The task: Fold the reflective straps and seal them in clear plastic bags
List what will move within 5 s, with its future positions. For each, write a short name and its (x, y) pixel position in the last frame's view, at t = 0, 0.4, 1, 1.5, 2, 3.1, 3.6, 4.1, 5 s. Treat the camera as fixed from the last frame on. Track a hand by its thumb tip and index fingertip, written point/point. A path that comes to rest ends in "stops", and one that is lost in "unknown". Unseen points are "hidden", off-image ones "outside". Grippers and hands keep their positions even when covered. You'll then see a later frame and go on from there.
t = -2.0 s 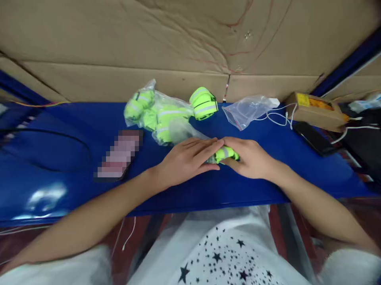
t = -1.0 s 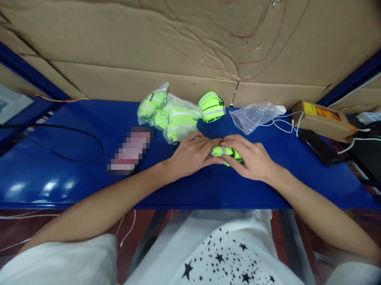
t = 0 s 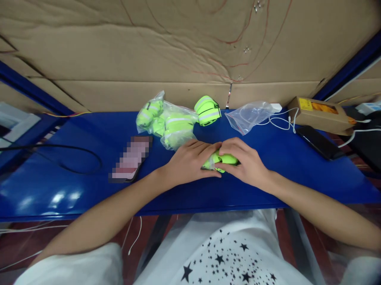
neon green reflective strap: (219, 162) (217, 160) (225, 183) (215, 168) (217, 164) (216, 176) (216, 180) (215, 177) (217, 180)
clear plastic zip bag: (210, 162) (209, 167) (218, 187) (209, 173) (215, 171) (214, 175) (213, 179) (212, 176) (215, 180)
left hand: (221, 177)/(220, 148) (225, 172)/(222, 145) (228, 172)/(235, 156) (217, 143)/(220, 141) (218, 148)/(212, 135) (217, 144)/(223, 142) (218, 152)/(222, 142) (215, 143)/(220, 145) (214, 143)/(221, 143)
right hand: (217, 166)/(219, 156) (226, 167)/(225, 139) (229, 160)/(215, 154) (216, 154)/(209, 136) (221, 140)/(215, 145) (224, 133)/(220, 150) (234, 149)/(229, 148) (234, 151)/(232, 149) (235, 149)/(236, 152)

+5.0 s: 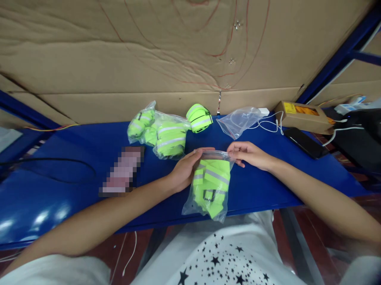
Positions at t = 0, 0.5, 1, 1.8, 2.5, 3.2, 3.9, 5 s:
neon green reflective strap: (211, 186) (210, 187) (209, 188) (210, 190) (212, 191) (212, 197) (213, 197) (214, 201)
clear plastic zip bag: (210, 186) (208, 187) (208, 187) (208, 188) (209, 189) (210, 195) (212, 196) (213, 200)
left hand: (206, 149)/(213, 150) (209, 153)/(215, 151) (207, 151)/(214, 151) (212, 158)/(217, 156) (215, 161)/(217, 156) (218, 169)/(222, 161) (217, 165)/(220, 166) (219, 165)/(218, 177)
right hand: (227, 154)/(228, 157) (225, 158)/(231, 161) (230, 161)/(237, 161) (227, 162)/(228, 162) (229, 163)/(233, 163) (226, 167)/(232, 169) (229, 171)/(237, 170) (227, 174)/(236, 175)

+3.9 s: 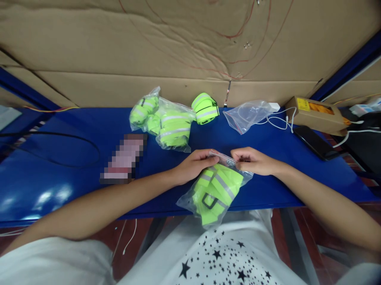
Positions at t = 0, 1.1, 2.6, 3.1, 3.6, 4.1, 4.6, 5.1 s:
neon green reflective strap: (216, 192) (217, 195) (216, 196) (216, 197) (217, 197) (216, 197) (216, 200) (215, 202)
clear plastic zip bag: (215, 190) (216, 194) (214, 196) (214, 197) (216, 195) (215, 196) (214, 198) (213, 201)
left hand: (223, 159)/(226, 160) (225, 159)/(223, 171) (224, 160)/(219, 164) (225, 162)/(222, 165) (224, 162)/(225, 166) (225, 160)/(224, 165) (225, 163)/(224, 165) (222, 163)/(220, 165)
right hand: (234, 166)/(242, 166) (231, 169)/(241, 171) (227, 168)/(231, 168) (225, 170)/(228, 169) (230, 172)/(230, 170) (226, 167)/(230, 168) (224, 169)/(230, 170) (229, 170)/(233, 171)

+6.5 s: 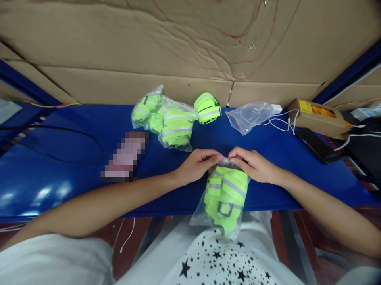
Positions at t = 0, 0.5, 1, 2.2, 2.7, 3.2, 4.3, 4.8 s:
neon green reflective strap: (225, 198) (224, 162) (210, 150) (214, 137) (216, 137) (213, 122) stops
clear plastic zip bag: (223, 198) (223, 162) (209, 150) (214, 136) (216, 136) (213, 121) stops
neon green reflective strap with black buckle: (207, 108) (207, 108) (207, 108) (257, 77) (309, 75) (234, 167) (232, 178) (232, 176)
left hand: (224, 158)/(225, 163) (220, 172)/(230, 155) (229, 197)/(232, 193) (224, 177)/(228, 176) (230, 179)/(232, 156) (227, 177)/(211, 127) (209, 145)/(211, 132) (226, 174)/(208, 122)
right hand: (229, 161)/(229, 163) (237, 140)/(239, 147) (223, 109)/(223, 100) (277, 66)/(264, 71) (333, 40)/(328, 36) (235, 139)/(232, 142) (235, 143)/(232, 141) (240, 144)/(239, 152)

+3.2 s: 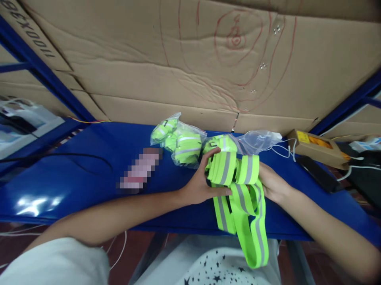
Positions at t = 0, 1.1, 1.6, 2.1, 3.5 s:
neon green reflective strap with black buckle: (238, 186) (236, 195) (236, 194) (240, 196) (241, 201)
left hand: (231, 196)/(219, 149) (217, 165)/(217, 153) (231, 193)/(216, 145) (225, 179)/(221, 184) (226, 190)/(230, 179)
right hand: (239, 161)/(236, 163) (239, 165)/(236, 162) (243, 166)/(242, 173) (243, 169)/(240, 153) (251, 179)/(234, 174)

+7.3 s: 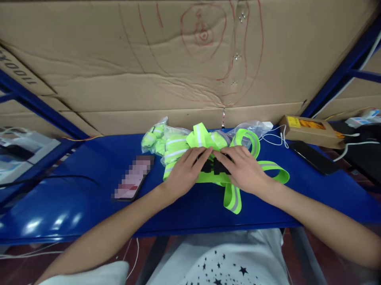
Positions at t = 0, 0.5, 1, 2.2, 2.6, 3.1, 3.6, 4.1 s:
neon green reflective strap with black buckle: (219, 166) (217, 169) (215, 167) (214, 179) (218, 189) (219, 188) (217, 182) (211, 180)
left hand: (195, 164)/(214, 148) (199, 169)/(215, 151) (207, 176)/(210, 148) (208, 193)/(207, 195) (216, 226)/(216, 217) (222, 210)/(224, 208) (223, 194)/(226, 177) (217, 178)/(213, 163)
right hand: (231, 165)/(214, 152) (229, 175)/(215, 159) (221, 170)/(207, 154) (243, 198)/(221, 183) (264, 202)/(236, 198) (240, 201)/(231, 198) (218, 183)/(202, 175) (214, 173)/(210, 151)

